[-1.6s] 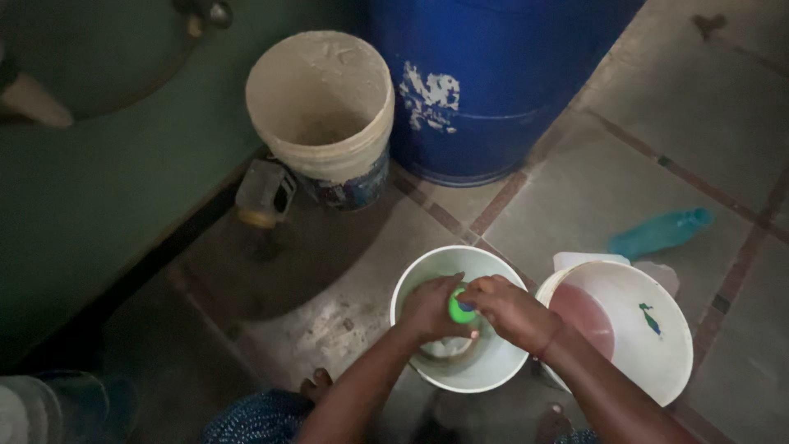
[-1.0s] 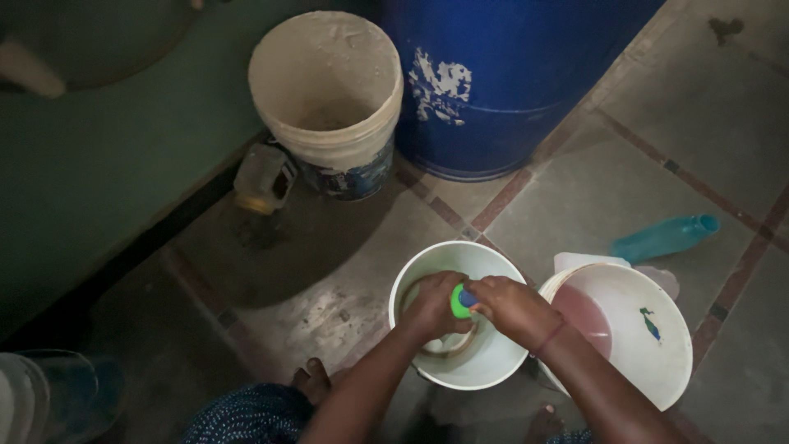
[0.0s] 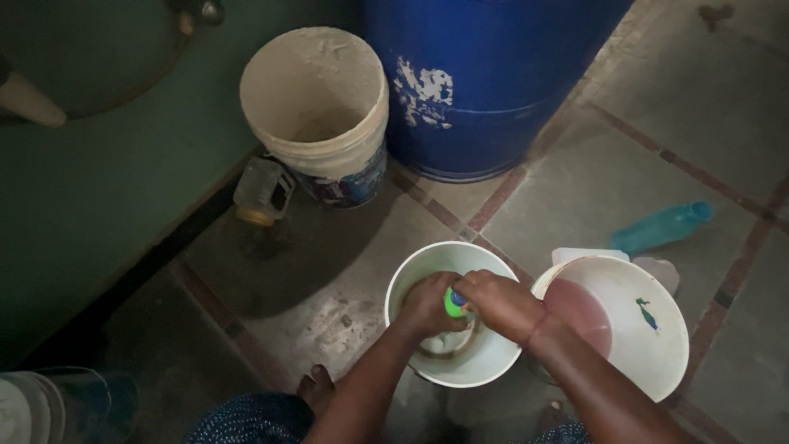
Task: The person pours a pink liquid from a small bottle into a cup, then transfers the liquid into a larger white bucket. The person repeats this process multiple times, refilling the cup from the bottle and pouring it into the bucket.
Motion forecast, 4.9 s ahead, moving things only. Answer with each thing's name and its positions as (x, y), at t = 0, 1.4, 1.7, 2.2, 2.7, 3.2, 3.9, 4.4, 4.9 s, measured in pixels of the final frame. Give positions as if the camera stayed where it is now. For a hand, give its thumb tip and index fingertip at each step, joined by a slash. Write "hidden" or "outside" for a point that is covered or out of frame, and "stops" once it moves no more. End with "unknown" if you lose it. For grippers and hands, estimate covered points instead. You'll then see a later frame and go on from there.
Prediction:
left hand: (466, 325)/(460, 279) (468, 318)/(462, 280) (473, 310)/(461, 277) (474, 319)/(469, 283) (471, 309)/(464, 278) (471, 309)/(465, 281) (471, 312)/(464, 275) (480, 314)/(472, 276) (491, 314)/(479, 277)
right hand: (469, 304)/(457, 290) (462, 304)/(464, 284) (471, 300)/(453, 287) (457, 295)/(479, 295) (457, 296)/(471, 287) (476, 304)/(458, 282) (472, 311)/(467, 281) (461, 298)/(479, 286) (473, 296)/(484, 288)

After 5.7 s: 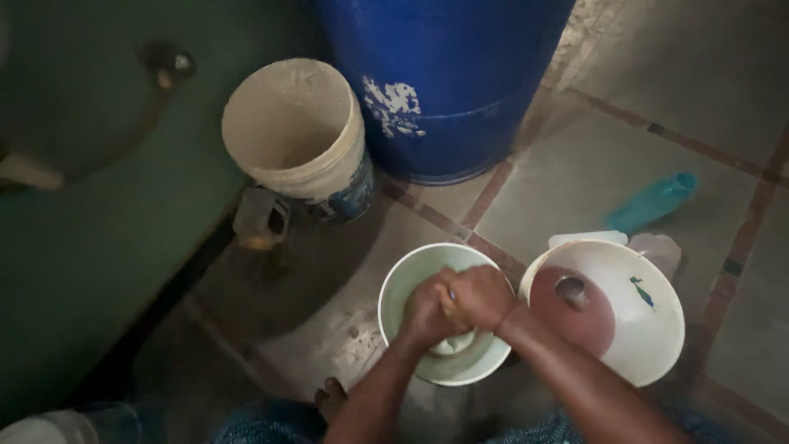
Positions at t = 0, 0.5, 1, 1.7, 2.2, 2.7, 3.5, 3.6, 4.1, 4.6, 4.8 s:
green plastic bottle with blue cap: (450, 303) (466, 321) (404, 351) (337, 306) (328, 308) (343, 308) stops
teal plastic bottle: (651, 203) (651, 203) (651, 203) (651, 203) (651, 203) (651, 203) (651, 203) (651, 203) (636, 205) (647, 148) (592, 190)
left hand: (475, 320)/(462, 290) (484, 318)/(470, 269) (419, 313)/(388, 251) (358, 301)/(347, 280) (360, 307)/(354, 296) (337, 313)/(322, 291) (587, 258)/(591, 246) (607, 255)/(611, 244) (622, 243)/(622, 234) (574, 214)/(575, 184) (569, 227)/(567, 156)
right hand: (439, 291)/(447, 282) (450, 281)/(473, 278) (340, 289)/(383, 276) (315, 290)/(328, 275) (312, 304)/(325, 286) (475, 280)/(481, 267) (662, 275)/(662, 279) (659, 274)/(658, 279) (635, 219)/(644, 193) (655, 171)/(658, 165) (616, 213)/(620, 196)

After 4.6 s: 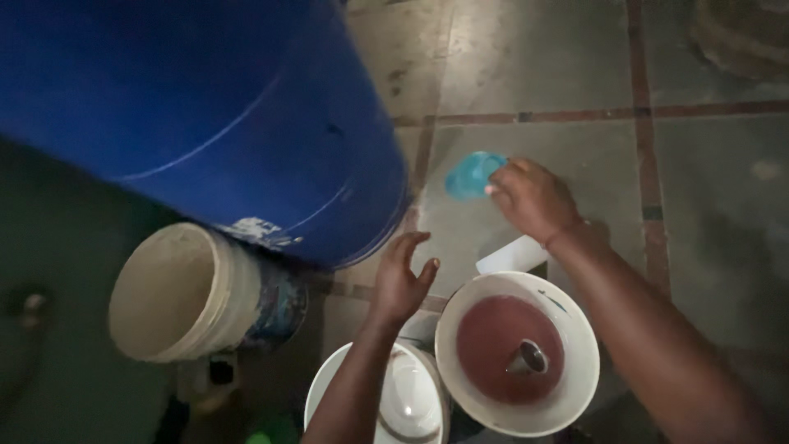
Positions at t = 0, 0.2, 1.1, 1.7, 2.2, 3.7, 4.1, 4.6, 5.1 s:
teal plastic bottle: (475, 175) (394, 275) (322, 412) (354, 382) (359, 380) (369, 383) (371, 381) (377, 382) (365, 391)
small steel cup: (528, 358) (528, 358) (528, 358) (509, 351) (507, 334) (482, 335) (467, 323) (403, 357) (343, 426)
left hand: (436, 264)/(424, 236) (408, 302)/(365, 246) (352, 416)/(317, 372) (377, 389)/(345, 355) (380, 390)/(358, 354) (389, 393)/(368, 357) (390, 392)/(370, 354) (399, 393)/(378, 354) (389, 398)/(371, 362)
right hand: (492, 192)/(495, 184) (431, 282)/(428, 264) (509, 330)/(523, 330) (516, 348)/(530, 345) (519, 340)/(528, 336) (498, 328)/(529, 320) (490, 321)/(517, 310) (447, 353)/(458, 311) (402, 413)/(402, 367)

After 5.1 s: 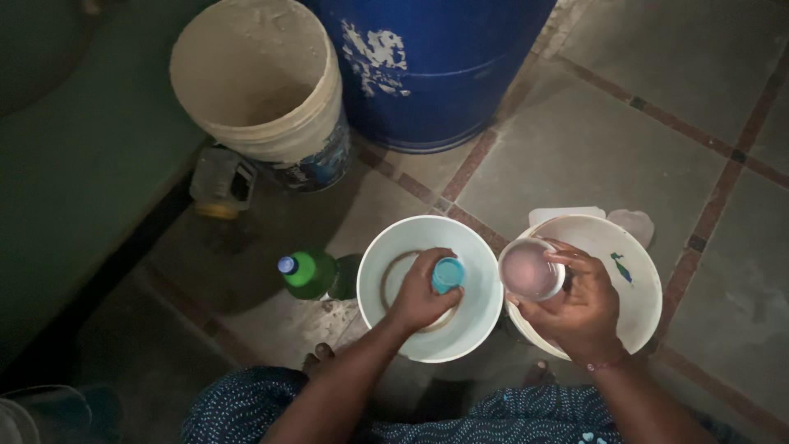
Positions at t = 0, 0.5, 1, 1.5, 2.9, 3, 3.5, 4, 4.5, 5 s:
small steel cup: (531, 270) (513, 276) (504, 275) (499, 277) (493, 277) (494, 278) (490, 279) (488, 279) (485, 279) (475, 284)
left hand: (459, 293)/(451, 256) (464, 294)/(457, 263) (478, 295)/(466, 268) (469, 295)/(464, 268) (467, 299)/(462, 272) (467, 299)/(462, 273) stops
right hand: (514, 300)/(551, 255) (501, 305)/(531, 257) (494, 302)/(522, 246) (495, 303)/(511, 247) (493, 308)/(507, 258) (493, 309)/(505, 260) (490, 313)/(500, 263) (492, 309)/(493, 264) (492, 306)/(485, 268) (482, 311)/(472, 267)

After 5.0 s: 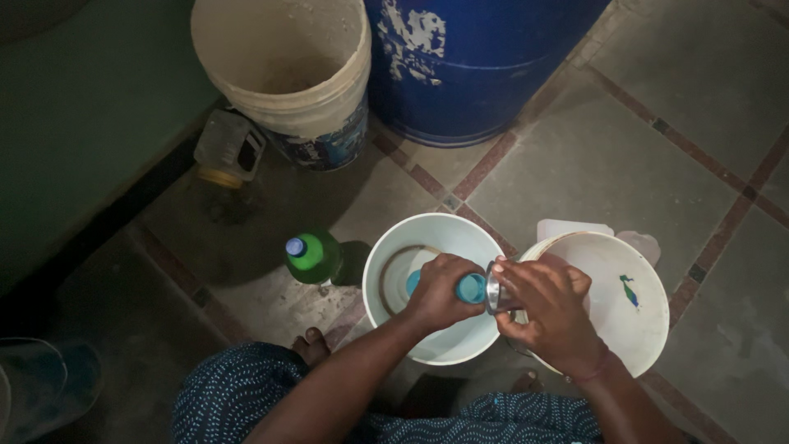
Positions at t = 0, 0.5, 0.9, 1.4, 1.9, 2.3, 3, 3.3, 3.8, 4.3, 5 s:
teal plastic bottle: (464, 287) (465, 283) (453, 267) (447, 259) (448, 255) (455, 255) (469, 253) stops
small steel cup: (499, 287) (564, 253) (557, 287) (553, 313) (543, 291) (570, 267) (638, 269) (591, 267) (532, 259) (522, 257) (521, 256)
left hand: (483, 307)/(478, 276) (480, 298)/(476, 273) (476, 279)/(467, 254) (470, 272)/(459, 246) (471, 269)/(461, 244) (475, 269)/(468, 244) (491, 268)/(485, 239) (490, 270)/(484, 242) (486, 270)/(483, 241) (480, 274)/(482, 241) (476, 273)/(475, 241)
right hand: (499, 316)/(498, 270) (551, 282)/(580, 226) (549, 293)/(571, 268) (545, 311)/(559, 306) (537, 290)/(540, 265) (559, 284)/(588, 244) (613, 289)/(664, 239) (563, 292)/(607, 237) (516, 287)/(551, 229) (511, 288)/(537, 228) (512, 288)/(533, 223)

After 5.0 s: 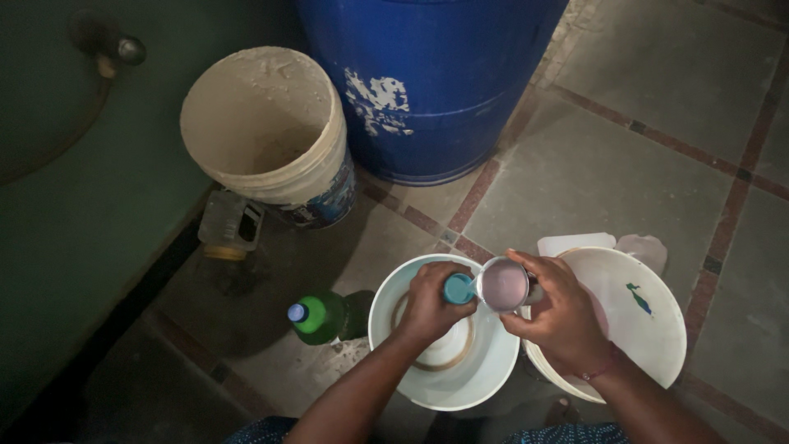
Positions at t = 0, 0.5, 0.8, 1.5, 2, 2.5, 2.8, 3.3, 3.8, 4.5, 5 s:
teal plastic bottle: (457, 290) (459, 287) (462, 287) (463, 286) (462, 290) (463, 293) (463, 292) (461, 292) (447, 293) stops
small steel cup: (505, 285) (503, 283) (502, 282) (501, 284) (499, 286) (494, 290) (484, 292) (561, 273) (551, 307) (540, 323) (553, 302)
left hand: (472, 306)/(466, 275) (472, 302)/(468, 272) (476, 302)/(473, 270) (476, 300)/(473, 271) (478, 304)/(471, 274) (478, 307)/(472, 278) (484, 308)/(473, 277) (477, 304)/(470, 278) (463, 305)/(457, 280) (458, 304)/(450, 280) (458, 303)/(449, 280)
right hand: (505, 317)/(510, 252) (502, 316)/(506, 250) (501, 314)/(508, 246) (502, 315)/(505, 248) (502, 312)/(500, 251) (500, 315)/(484, 257) (490, 317)/(472, 260) (553, 302)/(565, 247) (546, 323)/(557, 289) (539, 326)/(544, 308) (545, 316)/(544, 281)

